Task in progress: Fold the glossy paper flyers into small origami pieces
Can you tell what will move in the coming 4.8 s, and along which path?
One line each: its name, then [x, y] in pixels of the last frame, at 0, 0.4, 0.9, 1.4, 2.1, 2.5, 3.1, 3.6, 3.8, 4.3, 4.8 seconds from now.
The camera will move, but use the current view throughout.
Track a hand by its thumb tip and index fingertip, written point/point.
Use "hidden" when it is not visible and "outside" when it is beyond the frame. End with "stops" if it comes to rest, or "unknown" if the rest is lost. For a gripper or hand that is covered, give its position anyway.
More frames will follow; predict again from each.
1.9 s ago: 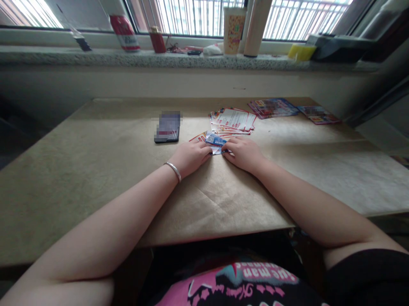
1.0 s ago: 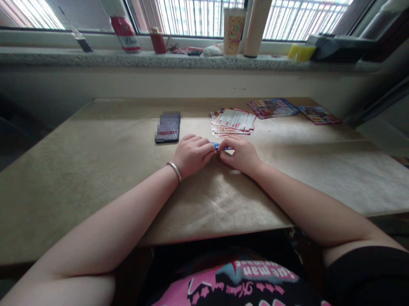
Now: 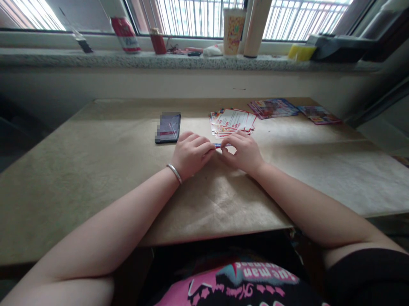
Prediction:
glossy colorful origami flyer: [217, 146] [217, 147] [218, 151] [216, 147] [217, 147] [217, 150] [214, 146] [212, 151] [214, 157] stops
left hand: [215, 149]/[213, 151] [208, 146]/[205, 150] [214, 151]/[211, 154] [203, 145]/[202, 149] [209, 145]/[211, 146] [212, 150]/[211, 152] [199, 148]/[198, 151] [195, 144]/[196, 143] [206, 159]/[211, 151] [211, 160]/[212, 151] [212, 163]/[212, 151]
right hand: [224, 149]/[223, 150] [232, 149]/[231, 149] [225, 152]/[224, 154] [233, 151]/[232, 151] [225, 148]/[224, 151] [219, 153]/[218, 156] [227, 151]/[226, 154] [232, 151]/[233, 153] [231, 154]/[230, 155] [231, 150]/[229, 150] [218, 167]/[219, 144]

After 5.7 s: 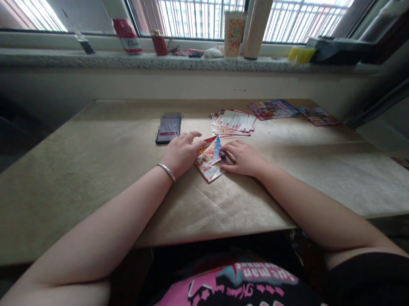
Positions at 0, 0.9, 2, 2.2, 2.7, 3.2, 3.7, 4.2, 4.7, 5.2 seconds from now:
glossy colorful origami flyer: [212, 159] [215, 159] [216, 158] [214, 158] [213, 157] [213, 157] [214, 155] [213, 156] [212, 149] [212, 145]
left hand: [198, 149]/[204, 146] [209, 161]/[216, 151] [201, 157]/[201, 154] [194, 156]/[194, 155] [186, 151]/[189, 149] [192, 160]/[201, 156] [191, 157]/[197, 158] [187, 159]/[194, 159] [190, 157]/[191, 158] [193, 150]/[191, 146]
right hand: [221, 168]/[220, 154] [221, 169]/[219, 148] [232, 155]/[224, 151] [232, 155]/[224, 151] [229, 168]/[223, 154] [229, 167]/[221, 148] [234, 164]/[229, 160] [236, 161]/[229, 163] [237, 156]/[233, 159] [231, 150]/[237, 155]

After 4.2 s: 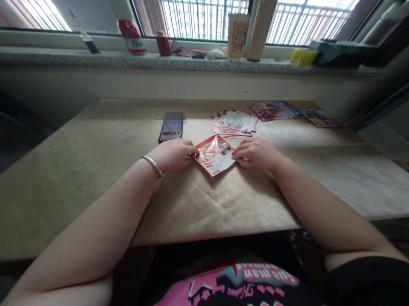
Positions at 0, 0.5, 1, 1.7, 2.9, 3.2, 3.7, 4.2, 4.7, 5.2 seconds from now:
glossy colorful origami flyer: [215, 156] [214, 149] [214, 145] [214, 146] [215, 148] [216, 146] stops
left hand: [189, 158]/[197, 159] [192, 157]/[193, 158] [195, 150]/[194, 146] [191, 146]/[192, 146] [209, 173]/[215, 161] [211, 169]/[214, 166] [210, 151]/[207, 155] [208, 149]/[205, 152] [208, 152]/[207, 154] [206, 154]/[209, 153]
right hand: [238, 161]/[232, 163] [239, 156]/[235, 159] [233, 151]/[238, 155] [235, 152]/[240, 154] [234, 158]/[233, 161] [234, 159]/[231, 161] [231, 158]/[225, 157] [225, 158]/[218, 156] [224, 155]/[217, 155] [225, 154]/[219, 154]

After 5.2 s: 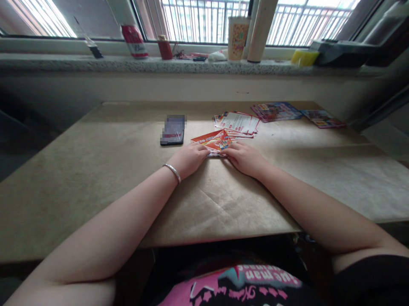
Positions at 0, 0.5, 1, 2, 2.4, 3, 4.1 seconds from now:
left hand: [208, 156]/[210, 155] [207, 155]/[209, 154] [208, 155]/[210, 153] [214, 161]/[217, 152] [218, 164]/[216, 152] [218, 164]/[219, 152] [223, 169]/[227, 154]
right hand: [227, 156]/[221, 155] [228, 155]/[221, 156] [228, 156]/[221, 156] [232, 156]/[225, 158] [231, 156]/[225, 157] [235, 155]/[230, 156] [241, 155]/[234, 158]

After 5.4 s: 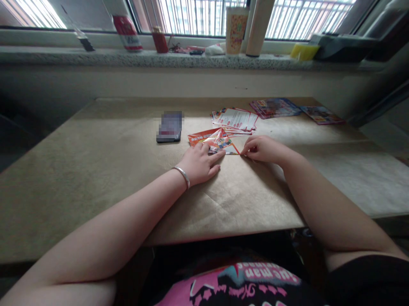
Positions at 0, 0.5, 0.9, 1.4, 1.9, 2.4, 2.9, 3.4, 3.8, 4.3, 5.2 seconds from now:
left hand: [220, 166]/[224, 151] [220, 167]/[224, 151] [216, 165]/[223, 152] [211, 163]/[217, 154] [201, 158]/[204, 156] [196, 155]/[192, 161] [202, 159]/[205, 152] [208, 154]/[203, 157] [212, 154]/[209, 155] [213, 151]/[207, 154] [204, 144]/[200, 146]
right hand: [248, 154]/[241, 156] [233, 155]/[228, 158] [231, 155]/[228, 158] [231, 155]/[229, 158] [232, 155]/[230, 158] [232, 155]/[231, 159] [229, 157]/[233, 155] [225, 155]/[223, 156] [222, 155]/[222, 156] [226, 156]/[226, 156] [241, 150]/[240, 152]

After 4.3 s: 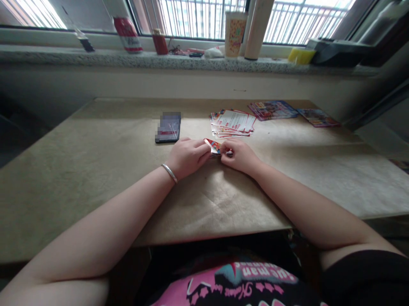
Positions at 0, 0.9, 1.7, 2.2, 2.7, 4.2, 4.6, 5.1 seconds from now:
left hand: [210, 152]/[205, 155] [202, 144]/[198, 146] [206, 152]/[209, 153] [211, 157]/[206, 159] [208, 153]/[207, 155] [200, 152]/[199, 153] [197, 150]/[196, 152] [190, 148]/[191, 149]
right hand: [224, 156]/[223, 157] [238, 151]/[238, 153] [229, 150]/[231, 140] [229, 148]/[226, 149] [221, 157]/[221, 156] [225, 157]/[225, 158] [228, 158]/[228, 159] [231, 157]/[231, 159]

